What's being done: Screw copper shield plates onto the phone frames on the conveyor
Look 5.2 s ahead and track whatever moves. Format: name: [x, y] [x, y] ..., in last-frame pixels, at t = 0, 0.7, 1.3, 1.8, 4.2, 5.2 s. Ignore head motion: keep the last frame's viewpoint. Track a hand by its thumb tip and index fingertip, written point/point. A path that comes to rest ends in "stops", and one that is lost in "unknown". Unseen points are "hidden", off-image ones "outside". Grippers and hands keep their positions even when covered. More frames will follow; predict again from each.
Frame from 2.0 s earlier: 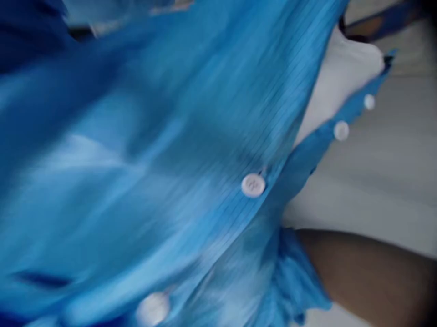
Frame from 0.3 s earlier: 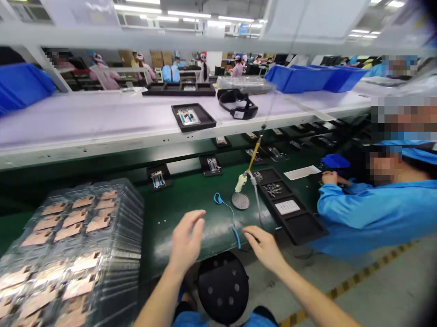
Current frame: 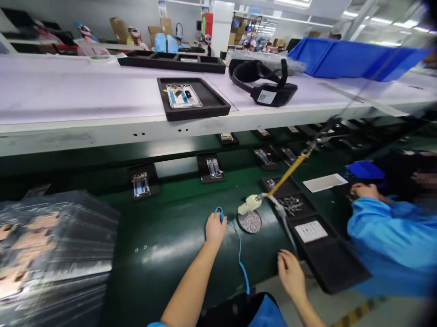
black tray with phone frame: [210, 168] [210, 168] [210, 168] [210, 168] [223, 246] [223, 258]
copper shield plate: hidden hidden hidden hidden outside [222, 219]
left hand: [225, 219]/[223, 218] [236, 264]/[238, 260] [249, 270]/[244, 273] [217, 227]/[216, 225] outside [217, 234]/[218, 234]
right hand: [280, 258]/[278, 255] [226, 253]/[216, 239] [217, 218]/[206, 209] [228, 221]/[220, 220] [232, 262]/[226, 263] [227, 221]/[225, 219]

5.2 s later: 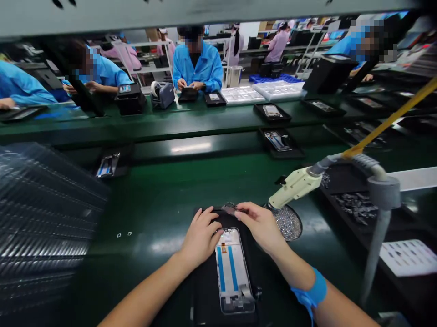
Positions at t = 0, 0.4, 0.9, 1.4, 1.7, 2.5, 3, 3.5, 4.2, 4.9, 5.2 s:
pale green electric screwdriver: [296, 186] [296, 186] [296, 186] [296, 186] [296, 186] [296, 186] [296, 186] [296, 186] [303, 198] [296, 198] [307, 201]
black tray with phone frame: [225, 268] [225, 257] stops
copper shield plate: [229, 210] [229, 229] [229, 237] [227, 243] [227, 241] [229, 241] [228, 241] [237, 231] stops
left hand: [220, 231]/[222, 231] [220, 231]/[219, 232] [224, 265]/[231, 253] [220, 270]/[229, 256] [221, 268]/[229, 255] [229, 278]/[235, 256] [229, 277]/[235, 257] [219, 253]/[230, 238] [228, 246]/[237, 230] [222, 248]/[239, 236] [230, 251]/[243, 242]
right hand: [236, 212]/[235, 211] [239, 230]/[240, 234] [235, 233]/[232, 236] [232, 239]/[229, 242] [233, 239]/[228, 239] [246, 254]/[225, 239] [241, 245]/[223, 233] [292, 191]/[346, 174] [278, 198]/[287, 191] [274, 195]/[284, 190] [287, 197]/[298, 192]

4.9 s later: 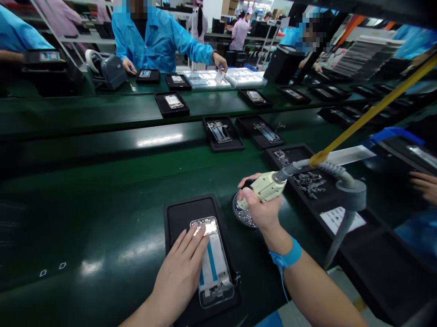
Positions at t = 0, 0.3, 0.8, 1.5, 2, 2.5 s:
pale green electric screwdriver: [263, 190] [275, 195] [195, 221] [188, 226] [192, 231] [246, 225]
black tray with phone frame: [201, 256] [201, 256] [201, 256] [201, 256] [203, 266] [166, 235]
copper shield plate: [208, 227] [208, 227] [208, 227] [208, 227] [208, 227] [174, 210]
left hand: [193, 254]/[210, 236] [201, 256]/[214, 242] [212, 258]/[216, 243] [213, 258]/[216, 243] outside/[223, 287] [189, 278]/[187, 247]
right hand: [241, 188]/[251, 180] [254, 190]/[264, 182] [199, 218]/[204, 204] [194, 222]/[199, 208] [192, 223]/[198, 208] [234, 208]/[240, 188]

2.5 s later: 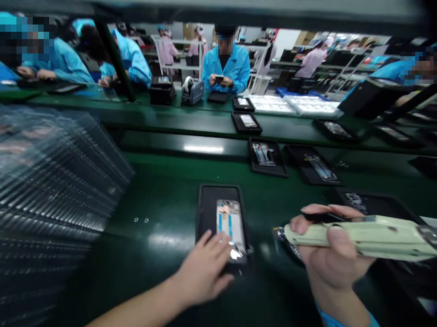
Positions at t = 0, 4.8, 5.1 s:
pale green electric screwdriver: [358, 238] [365, 207] [365, 207]
black tray with phone frame: [223, 227] [278, 159] [278, 159]
black tray with yellow-tabbed phone frame: hidden [286, 263] [235, 260]
copper shield plate: hidden [284, 220] [262, 221]
left hand: [233, 275]/[234, 246] [245, 240]/[250, 216] [218, 217]/[217, 210]
right hand: [322, 225]/[328, 210] [286, 227]/[265, 223] [269, 225]/[257, 225]

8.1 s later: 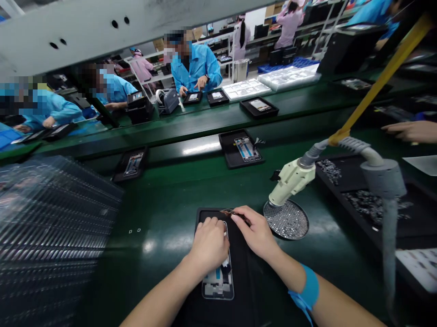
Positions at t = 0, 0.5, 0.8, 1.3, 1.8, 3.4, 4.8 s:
pale green electric screwdriver: [292, 182] [292, 182] [292, 182] [292, 182] [292, 182] [292, 182] [286, 190]
copper shield plate: [227, 213] [228, 212] [220, 221] [210, 219] [215, 232] [229, 223] [229, 223]
left hand: [221, 236]/[223, 236] [222, 228]/[223, 233] [216, 250]/[220, 253] [215, 266]/[221, 265] [217, 268]/[222, 265] unknown
right hand: [234, 215]/[230, 215] [234, 215]/[230, 216] [228, 222]/[222, 220] [212, 217]/[213, 217] [221, 230]/[216, 231] [265, 213]/[276, 199] [266, 188]/[272, 181]

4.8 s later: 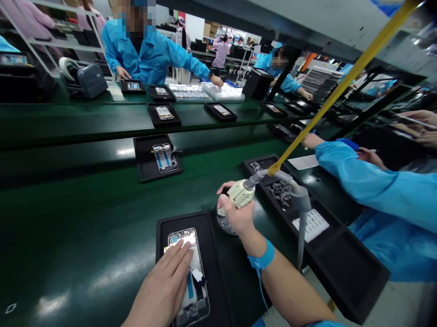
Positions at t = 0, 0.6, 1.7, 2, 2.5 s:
pale green electric screwdriver: [237, 196] [243, 198] [175, 233] [173, 235] [169, 243]
left hand: [187, 272]/[195, 250] [181, 270]/[195, 253] [194, 277]/[197, 256] stops
right hand: [219, 196]/[224, 188] [227, 194]/[232, 187] [166, 232]/[171, 216] [166, 233]/[169, 219] [161, 241]/[163, 226]

